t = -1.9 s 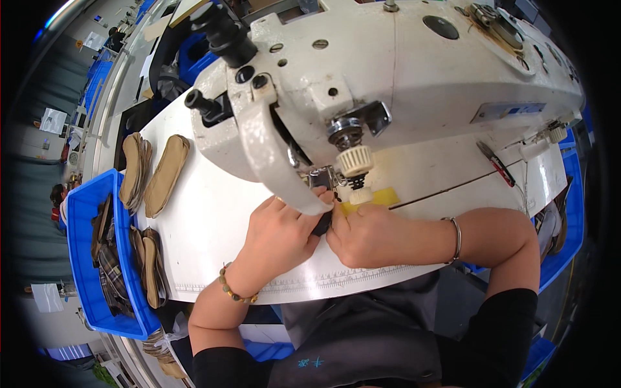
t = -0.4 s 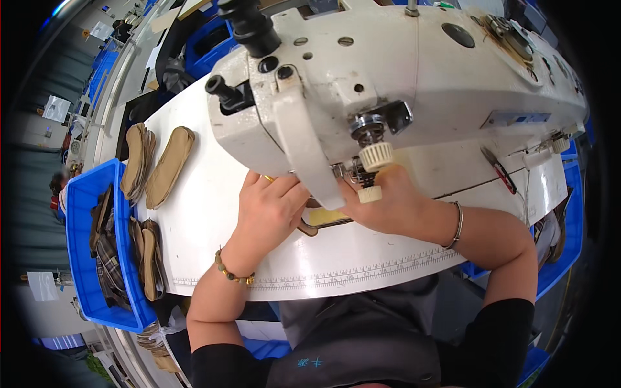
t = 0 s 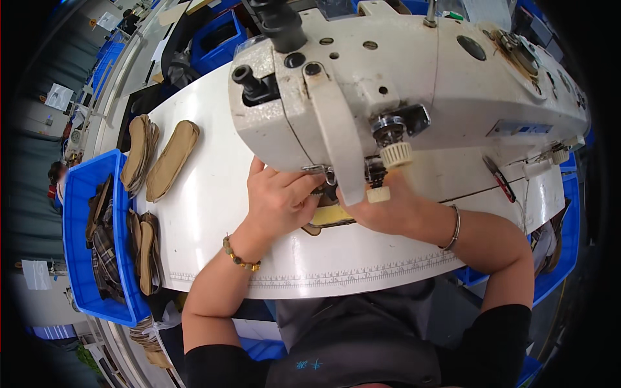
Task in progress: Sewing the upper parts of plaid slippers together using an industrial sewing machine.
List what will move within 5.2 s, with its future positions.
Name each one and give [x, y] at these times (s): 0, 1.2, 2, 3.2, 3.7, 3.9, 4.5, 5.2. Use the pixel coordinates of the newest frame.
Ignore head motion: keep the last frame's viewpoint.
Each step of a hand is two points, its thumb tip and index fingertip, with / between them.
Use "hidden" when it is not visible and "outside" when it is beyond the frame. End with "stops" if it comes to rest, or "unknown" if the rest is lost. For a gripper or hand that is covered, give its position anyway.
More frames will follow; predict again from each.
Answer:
plaid slipper with brown lining: [325, 198] [319, 196] [321, 196] [316, 189] stops
left hand: [304, 195]/[319, 183] [317, 194]/[306, 182] [326, 198]/[320, 183] [324, 184]/[320, 163] [322, 186]/[319, 162] [324, 189]/[323, 165] [321, 191]/[325, 173] [313, 185]/[325, 170]
right hand: [350, 198]/[346, 192] [348, 198]/[343, 194] [349, 206]/[343, 198] [354, 208]/[345, 196] [352, 197]/[348, 187] [347, 194]/[359, 194] [356, 215]/[359, 211] [355, 206]/[360, 206]

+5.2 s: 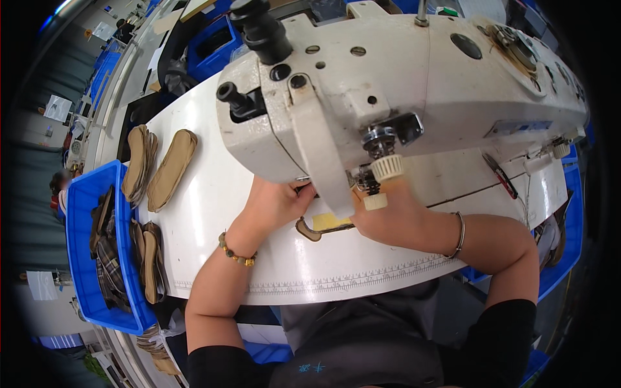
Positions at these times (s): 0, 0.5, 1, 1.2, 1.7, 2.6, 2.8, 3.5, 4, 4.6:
left hand: [312, 190]/[323, 175] [321, 189]/[323, 172] [315, 190]/[319, 172] [314, 185]/[318, 178] [298, 185]/[298, 168] [308, 183]/[301, 171] [313, 183]/[303, 169] [314, 186]/[307, 169] [314, 187]/[307, 168] [313, 186]/[297, 169]
right hand: [355, 209]/[360, 209] [351, 203]/[337, 188] [353, 215]/[350, 207] [353, 215]/[357, 213] [350, 217]/[337, 196] [343, 206]/[353, 211] [346, 212]/[354, 211] [344, 229]/[353, 228] [343, 231]/[347, 227] [341, 228]/[345, 224]

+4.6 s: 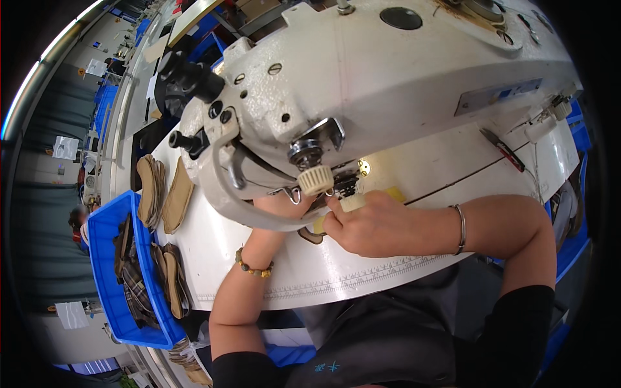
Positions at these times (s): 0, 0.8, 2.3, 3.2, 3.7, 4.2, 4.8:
plaid slipper with brown lining: [316, 205] [279, 209] [284, 202] [259, 205] [251, 207] [253, 211] [255, 213]
left hand: [313, 189]/[296, 175] [310, 219]/[306, 202] [289, 189]/[286, 183] [306, 198]/[313, 190] [316, 200]/[322, 193] [315, 198]/[323, 193] [313, 195]/[316, 187]
right hand: [344, 227]/[347, 223] [344, 226]/[348, 221] [344, 222]/[338, 213] [351, 224]/[349, 216] [351, 226]/[343, 213] [350, 223]/[353, 220] [351, 218]/[348, 212]

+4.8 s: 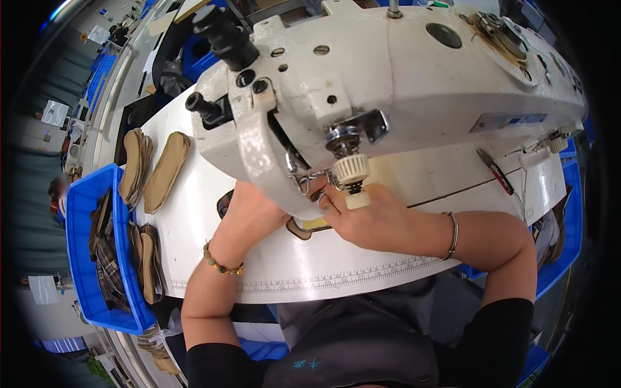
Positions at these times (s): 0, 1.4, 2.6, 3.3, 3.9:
plaid slipper with brown lining: [243, 202] [277, 222] [292, 240] [305, 239] [306, 230]
left hand: [304, 190]/[308, 182] [296, 196]/[296, 189] [301, 194]/[300, 186] [310, 199]/[309, 190] [282, 204]/[272, 210]
right hand: [339, 218]/[337, 211] [340, 219]/[329, 208] [334, 222]/[333, 213] [336, 223]/[339, 219] [337, 232]/[333, 219]

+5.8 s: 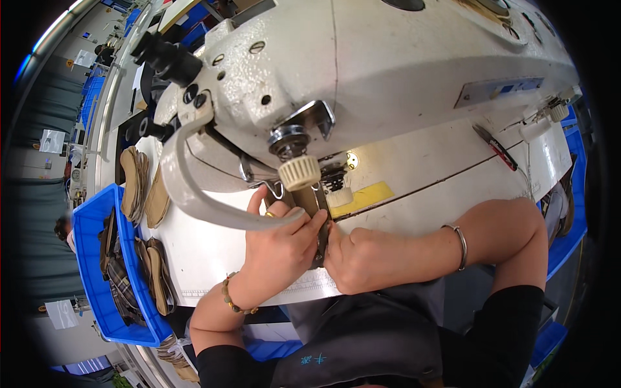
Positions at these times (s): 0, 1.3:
plaid slipper with brown lining: [305, 213] [289, 202]
right hand: [348, 259]/[343, 242] [338, 230]/[340, 216]

